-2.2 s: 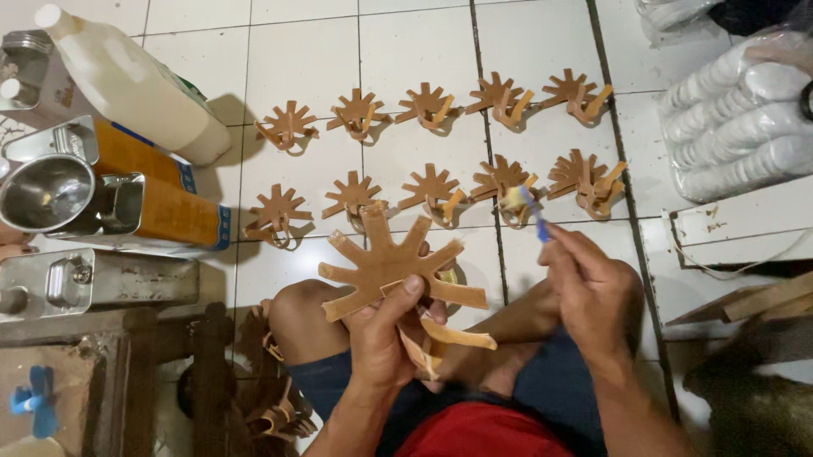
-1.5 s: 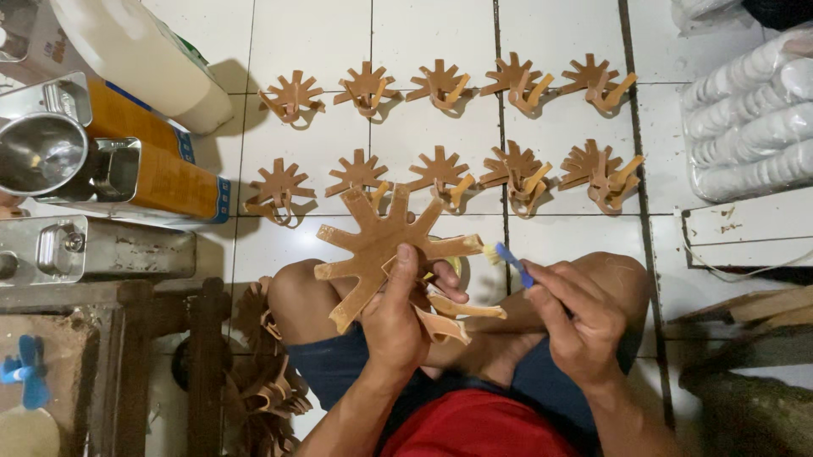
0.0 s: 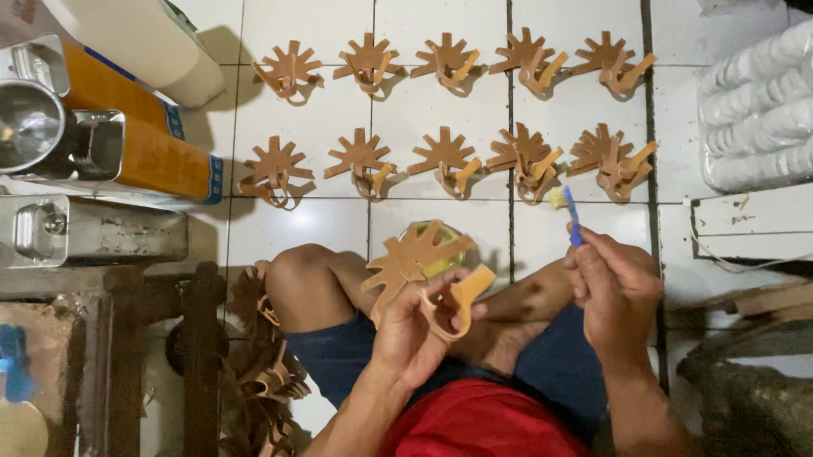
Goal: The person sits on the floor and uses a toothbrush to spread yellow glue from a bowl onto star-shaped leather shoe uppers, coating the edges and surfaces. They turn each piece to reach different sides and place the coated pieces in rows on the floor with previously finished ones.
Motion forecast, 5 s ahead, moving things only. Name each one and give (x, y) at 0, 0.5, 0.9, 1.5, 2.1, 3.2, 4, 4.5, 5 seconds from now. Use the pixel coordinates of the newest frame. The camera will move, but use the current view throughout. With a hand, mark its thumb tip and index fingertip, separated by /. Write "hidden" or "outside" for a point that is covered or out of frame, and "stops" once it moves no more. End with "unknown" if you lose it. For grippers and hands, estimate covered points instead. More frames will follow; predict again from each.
blue toothbrush: (573, 225) (512, 280) (517, 283) (524, 287) (502, 253) (447, 145) (445, 165) (476, 262) (476, 250)
star-shaped leather shoe upper: (426, 273) (374, 257) (374, 253) (375, 252) (468, 204) (443, 152) (438, 154) stops
left hand: (435, 268)/(461, 260) (425, 266)/(421, 259) (427, 265)/(423, 257) (397, 263)/(404, 243) (449, 254)/(447, 226) (450, 184)/(449, 163) (441, 200)/(443, 178) (352, 296)/(351, 282) (233, 381)/(228, 370)
right hand: (583, 252)/(574, 227) (521, 291)/(515, 267) (536, 290)/(526, 268) (493, 300)/(493, 280) (487, 256)/(479, 235) (421, 134)/(425, 141) (422, 156)/(426, 142) (453, 256)/(450, 247) (451, 250)/(447, 244)

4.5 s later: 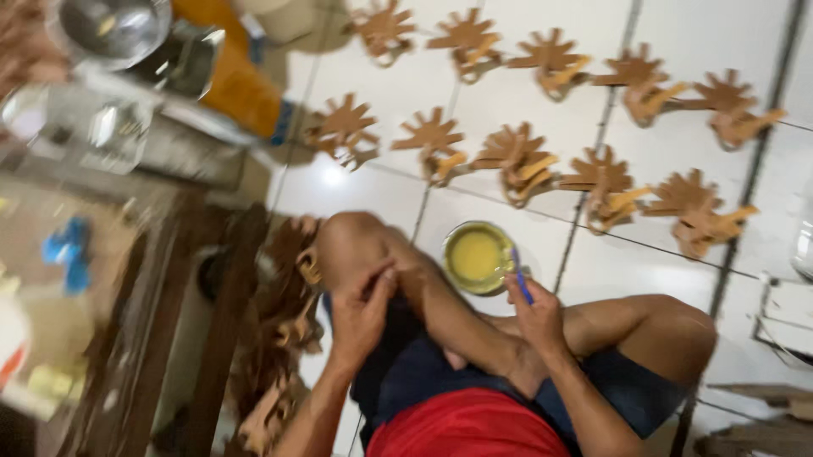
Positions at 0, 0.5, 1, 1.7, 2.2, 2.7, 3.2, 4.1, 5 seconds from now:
blue toothbrush: (521, 278) (526, 266) (542, 269) (498, 305) (524, 278) (504, 290) (467, 297) (536, 278) (556, 283)
star-shaped leather shoe upper: hidden (267, 408) (268, 412) (325, 374) (468, 317) (497, 266) (471, 280) (493, 291) (503, 324)
left hand: (388, 277)/(390, 262) (256, 326)/(252, 313) (263, 395)/(264, 385) (309, 368)/(300, 343) (454, 306)/(466, 312) (477, 264)/(486, 282) (448, 263)/(459, 278) (475, 280)/(488, 289) (514, 320)/(499, 331)
right hand: (500, 265)/(497, 255) (501, 259)/(497, 251) (517, 262)/(512, 257) (470, 309)/(463, 291) (496, 299)/(489, 295) (507, 296)/(509, 263) (474, 295)/(476, 288) (491, 303)/(535, 256) (527, 301)/(530, 293)

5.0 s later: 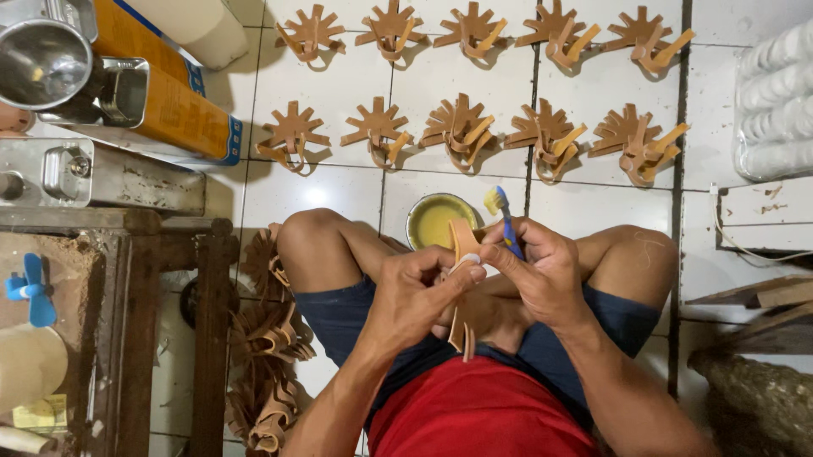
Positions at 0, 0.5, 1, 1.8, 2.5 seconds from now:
blue toothbrush: (508, 227) (511, 222) (524, 216) (540, 243) (449, 227)
star-shaped leather shoe upper: (462, 273) (467, 264) (459, 247) (459, 257) (372, 282)
left hand: (474, 268)/(465, 284) (467, 262)/(474, 260) (451, 274)/(461, 259) (431, 263)/(424, 244) (349, 269)/(352, 255)
right hand: (486, 251)/(488, 243) (492, 245)/(491, 242) (515, 228)/(494, 228) (497, 259)/(503, 258) (447, 228)/(445, 222)

